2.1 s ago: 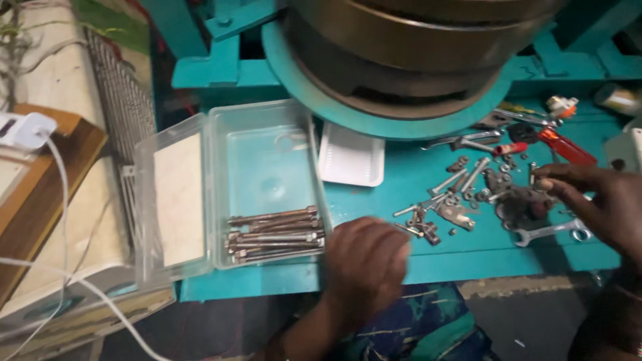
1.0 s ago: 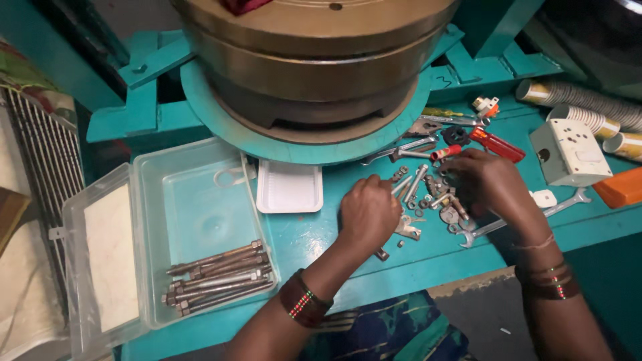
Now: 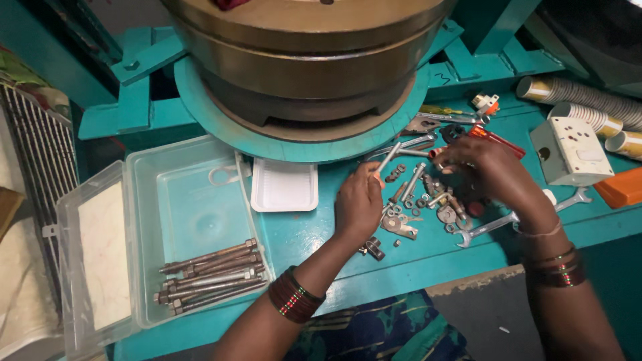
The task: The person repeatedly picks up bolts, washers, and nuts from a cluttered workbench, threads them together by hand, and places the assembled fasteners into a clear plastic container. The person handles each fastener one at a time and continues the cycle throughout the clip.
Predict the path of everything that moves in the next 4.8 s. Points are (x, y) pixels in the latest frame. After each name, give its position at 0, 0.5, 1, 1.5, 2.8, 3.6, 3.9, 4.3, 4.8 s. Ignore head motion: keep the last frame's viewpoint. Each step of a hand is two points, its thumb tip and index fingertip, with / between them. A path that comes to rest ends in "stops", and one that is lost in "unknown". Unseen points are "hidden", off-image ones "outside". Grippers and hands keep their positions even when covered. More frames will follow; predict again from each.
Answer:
steel hex nut: (439, 166) (418, 141) (415, 143) (416, 144) (416, 144) (418, 148) stops
left hand: (374, 177)/(377, 168) (375, 170)/(376, 163) (382, 168)/(383, 163) (385, 170)/(385, 164) (391, 170)/(391, 164) stops
right hand: (455, 177)/(434, 160) (421, 147)/(410, 134) (419, 151)/(407, 140) (420, 151)/(407, 140) (422, 149)/(409, 141) (427, 149)/(417, 142) (433, 140)/(423, 142) (430, 137)/(423, 152) (431, 136)/(421, 156)

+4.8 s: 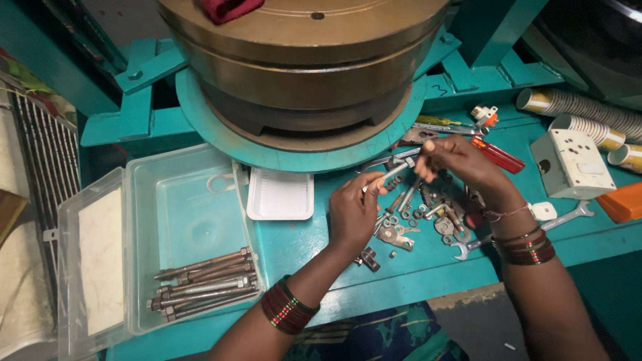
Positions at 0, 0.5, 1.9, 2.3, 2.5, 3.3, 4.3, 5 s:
steel hex nut: (409, 162) (409, 162) (407, 167) (404, 168) (404, 168) (402, 170) (397, 174) (395, 176)
right hand: (424, 148)/(415, 168) (424, 151)/(415, 166) (417, 163)/(412, 169) (417, 167)/(411, 172) (417, 169)/(405, 162) (410, 171)/(407, 179) (413, 173)/(404, 169) (409, 174)/(395, 166)

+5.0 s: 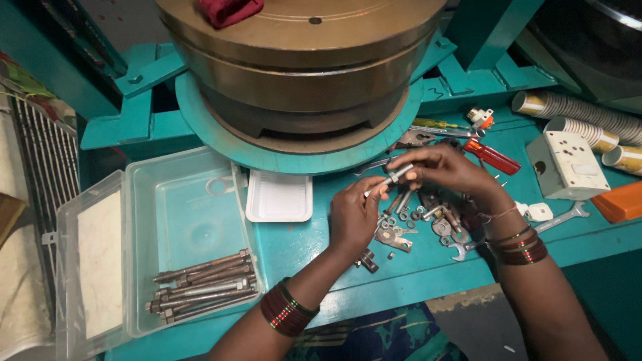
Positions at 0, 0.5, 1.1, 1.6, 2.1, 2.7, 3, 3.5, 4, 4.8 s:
silver hex bolt: (390, 179) (390, 180) (389, 183) (392, 192) (393, 188) (394, 190) (389, 194) (389, 191) (394, 189) (398, 185)
steel hex nut: (394, 178) (394, 179) (394, 180) (392, 191) (390, 191) (392, 193) (388, 194) (388, 192) hidden hidden
left hand: (382, 187)/(384, 178) (382, 186)/(383, 179) (387, 190)/(385, 182) (379, 188)/(378, 179) (386, 186)/(375, 176) (392, 192)/(378, 172) (402, 202)/(377, 174) (395, 196)/(380, 174) stops
right hand: (409, 176)/(394, 168) (409, 177)/(394, 168) (414, 170)/(405, 167) (410, 182)/(405, 178) (409, 181)/(403, 178) (409, 181)/(404, 177) (408, 183)/(404, 178) (411, 177)/(407, 175) (415, 172)/(411, 172) (415, 171)/(413, 169)

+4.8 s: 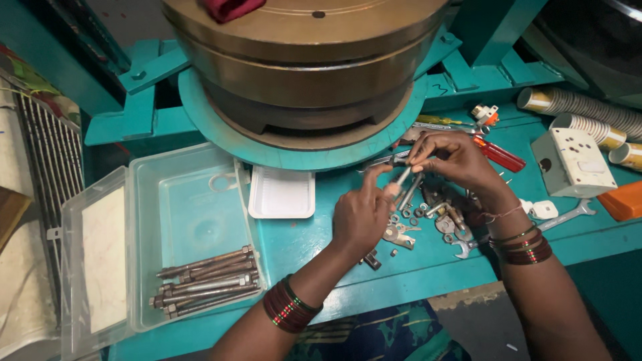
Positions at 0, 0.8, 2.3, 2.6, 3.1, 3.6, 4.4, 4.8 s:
silver hex bolt: (399, 180) (396, 181) (403, 179) (400, 186) (407, 196) (364, 202) (232, 276) (232, 295)
steel hex nut: hidden (385, 191) (388, 191) (393, 186) (400, 179) hidden hidden hidden
left hand: (395, 189)/(386, 168) (395, 190)/(386, 166) (399, 195)/(387, 165) (406, 199)/(393, 173) (402, 187)/(391, 163) (415, 242)/(408, 216) (153, 322)/(169, 290) (216, 312)/(209, 291)
right hand: (417, 167)/(415, 165) (418, 165)/(419, 162) (412, 175)/(401, 154) (417, 191)/(402, 178) (414, 194)/(392, 162) (382, 194)/(379, 193) (251, 279)/(240, 275) (248, 295)/(242, 292)

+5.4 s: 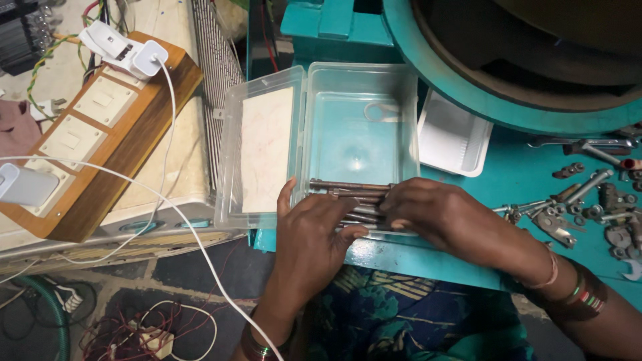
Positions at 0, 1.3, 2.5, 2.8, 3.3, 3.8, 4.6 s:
silver hex bolt: (588, 187) (588, 187) (588, 187) (605, 179) (638, 175) outside (608, 146)
left hand: (369, 227)/(352, 205) outside/(569, 342) (600, 183)/(591, 170) (606, 205)/(592, 195) (581, 178)/(597, 168) outside (639, 155)/outside
right hand: (399, 230)/(386, 218) outside outside outside outside outside outside

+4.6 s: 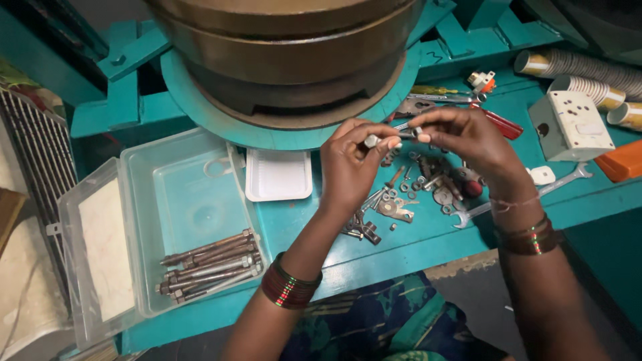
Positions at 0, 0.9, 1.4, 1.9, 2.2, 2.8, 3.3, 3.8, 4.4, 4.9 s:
silver hex bolt: (386, 137) (396, 139) (403, 141) (401, 142) (405, 139) (402, 138) (402, 138) (402, 138) (404, 138) (410, 138)
steel hex nut: (417, 131) (423, 126) (427, 125) (419, 132) (422, 131) (421, 125) (421, 126) (420, 127) (424, 127) (430, 126)
left hand: (395, 142)/(397, 131) (394, 143)/(396, 125) (397, 152)/(397, 133) (392, 154)/(393, 138) (391, 154)/(396, 135) (395, 153)/(394, 134) (385, 154)/(390, 133) (387, 151)/(390, 133) (388, 155)/(392, 135) (391, 157)/(396, 135)
right hand: (423, 137)/(413, 125) (428, 132)/(418, 119) (428, 133)/(421, 118) (424, 131)/(416, 127) (425, 123)/(416, 143) (430, 124)/(424, 124) (426, 132)/(417, 119) (422, 133)/(414, 121) (426, 135)/(421, 121) (442, 115)/(428, 136)

